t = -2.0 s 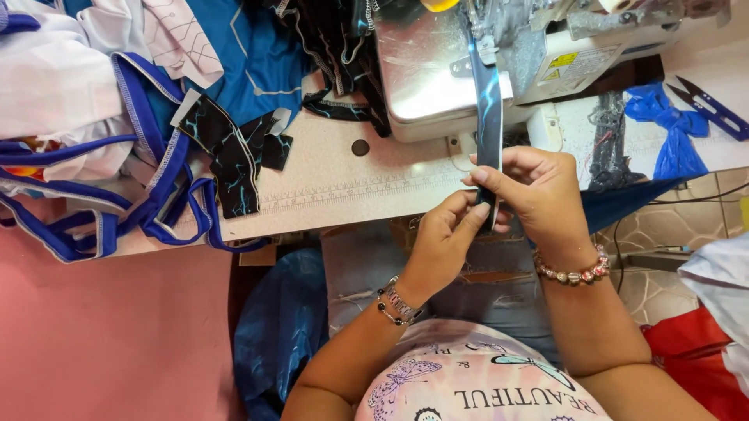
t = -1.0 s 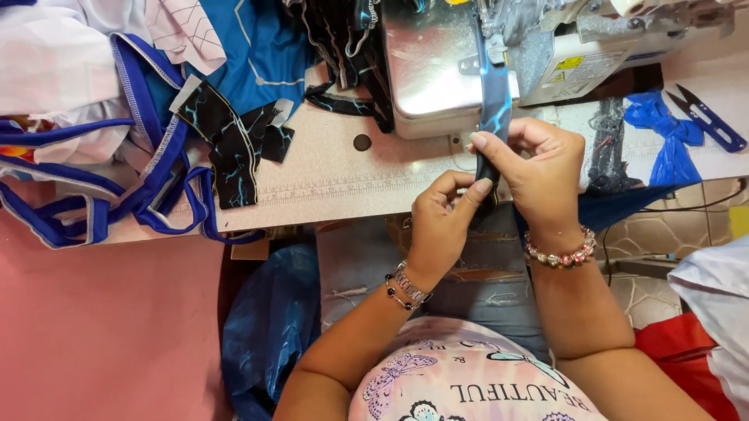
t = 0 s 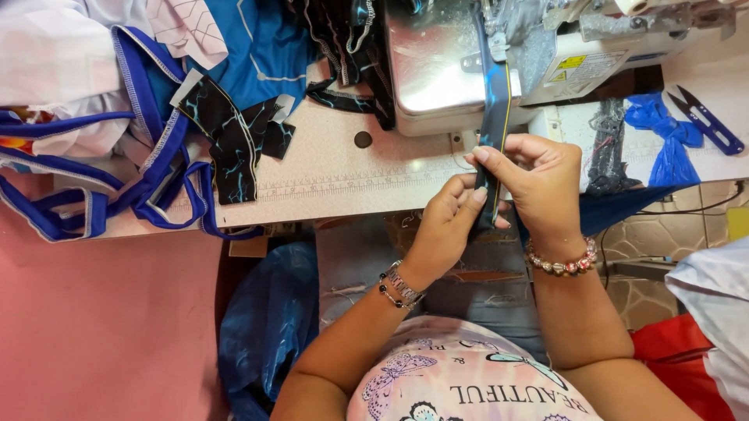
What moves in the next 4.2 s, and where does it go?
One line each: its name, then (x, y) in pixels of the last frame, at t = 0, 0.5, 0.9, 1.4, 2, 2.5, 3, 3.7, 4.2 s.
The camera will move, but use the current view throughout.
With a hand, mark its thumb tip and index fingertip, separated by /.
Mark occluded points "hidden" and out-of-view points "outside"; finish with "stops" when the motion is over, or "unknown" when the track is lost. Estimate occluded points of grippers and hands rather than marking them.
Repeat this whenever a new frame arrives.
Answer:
black fabric strip with blue lightning print: (495, 123) (496, 121) (497, 127) (499, 118) (492, 62) hidden hidden hidden hidden
black fabric strip with blue lightning print: (226, 136) (226, 136) (226, 136) (226, 136) (226, 136) (232, 132) (435, 221) (467, 192) (477, 185)
left hand: (481, 190)/(492, 183) (489, 186)/(500, 187) (493, 202)/(504, 203) (504, 197)/(493, 189) (494, 153)/(493, 104) (197, 106)/(194, 99) (449, 254)/(427, 214) (445, 214)/(444, 171) (492, 139)/(493, 127)
right hand: (474, 150)/(479, 148) (504, 134)/(484, 150) (477, 155)/(481, 153) (491, 152)/(486, 153) (491, 125)/(490, 133) (486, 162)/(480, 153) (463, 212)/(463, 212) (468, 198)/(477, 192) (477, 177)/(486, 159)

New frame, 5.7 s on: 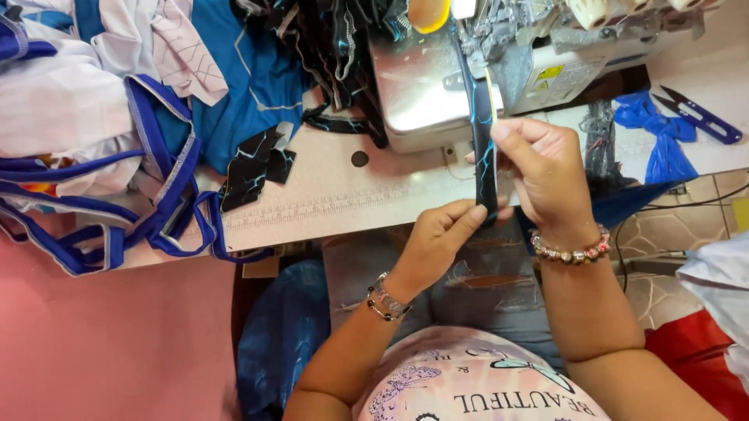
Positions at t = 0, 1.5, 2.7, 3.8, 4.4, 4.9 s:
black fabric strip with blue lightning print: (485, 158) (477, 152) (475, 148) (478, 143) (470, 102) hidden
left hand: (481, 204)/(503, 198) (482, 215)/(499, 219) (479, 205)/(489, 203) (483, 215)/(485, 204) (485, 181)/(484, 141) (270, 150)/(246, 133)
right hand: (492, 128)/(484, 142) (464, 178)/(464, 169) (466, 171)/(470, 169) (465, 161)/(470, 157) (481, 152)/(482, 146) (484, 171)/(481, 171)

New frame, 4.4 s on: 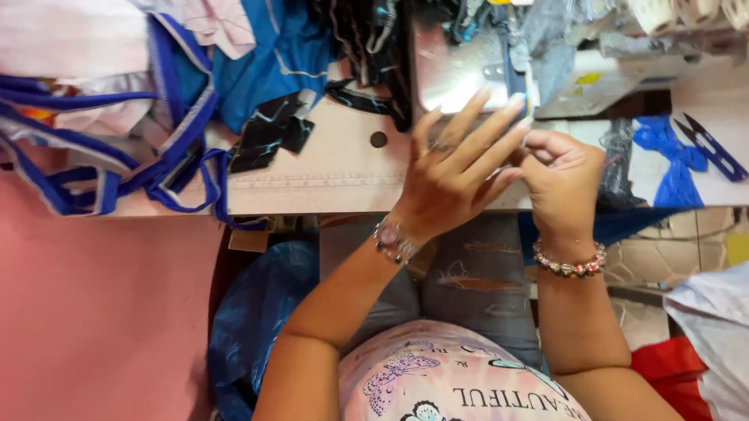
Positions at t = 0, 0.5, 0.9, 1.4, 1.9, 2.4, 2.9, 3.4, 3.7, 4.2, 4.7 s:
black fabric strip with blue lightning print: (272, 131) (283, 122) (408, 208) (471, 234) (495, 184) (505, 176) (519, 155) (531, 157) (528, 161) (517, 142) (514, 140)
left hand: (519, 169)/(526, 128) (293, 111)/(272, 89) (452, 251)/(453, 228) (471, 242)/(466, 209) (508, 162)/(500, 145) (520, 136)/(511, 89) (541, 85)/(537, 42) (546, 92)/(526, 76) (532, 104)/(524, 82) (492, 205)/(501, 202) (498, 209)/(511, 210)
right hand: (508, 145)/(510, 140) (512, 163)/(508, 163) (469, 218)/(471, 209) (482, 222)/(477, 214) (485, 194)/(483, 197) (499, 170)/(488, 180) (507, 144)/(494, 167) (522, 135)/(506, 156) (519, 128)/(507, 146) (525, 144)/(500, 138) (491, 165)/(494, 155)

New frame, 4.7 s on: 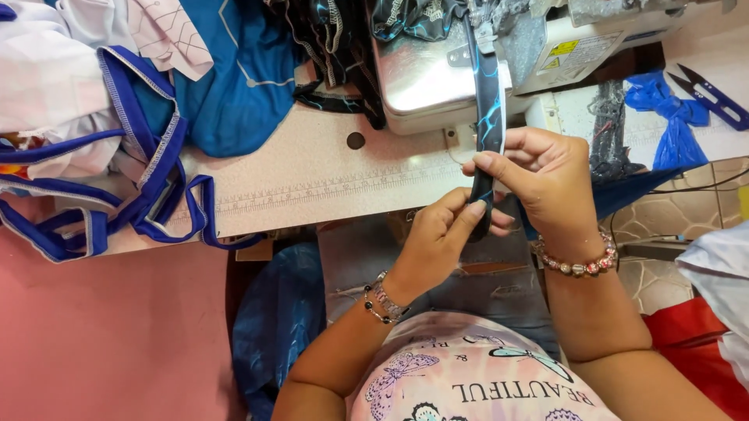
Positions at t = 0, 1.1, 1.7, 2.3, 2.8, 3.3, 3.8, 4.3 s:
black fabric strip with blue lightning print: (489, 129) (486, 131) (485, 122) (487, 122) (485, 122) (485, 121) (485, 97) (483, 61)
left hand: (482, 202)/(497, 201) (491, 199)/(508, 208) (485, 188)/(484, 182) (490, 187)/(505, 191) (486, 200)/(502, 206) (486, 193)/(501, 199) (490, 164)/(499, 178) (494, 142)/(492, 91)
right hand: (469, 158)/(472, 145) (472, 165)/(476, 162) (471, 148)/(475, 147) (472, 150)/(473, 148) (464, 159)/(467, 151) (465, 146)/(471, 140) (484, 134)/(491, 130) (489, 105)/(514, 104)

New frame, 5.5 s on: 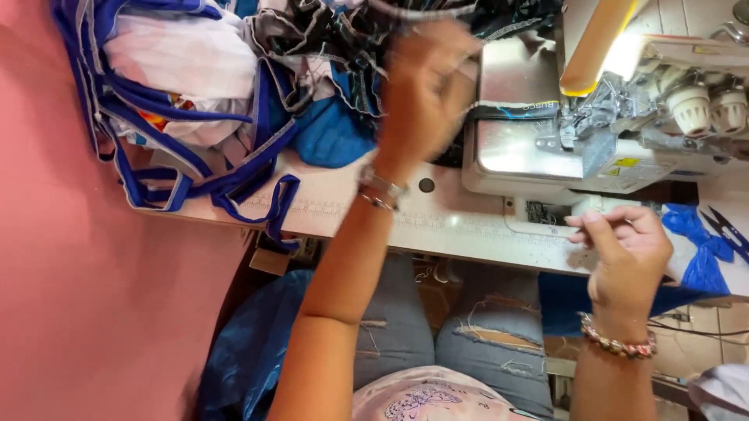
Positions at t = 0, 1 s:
bunch of black strips with white stitching: (357, 53) (432, 102)
left hand: (443, 68)/(454, 35) (393, 191)/(438, 178)
right hand: (590, 211)/(605, 214) (624, 266)/(606, 270)

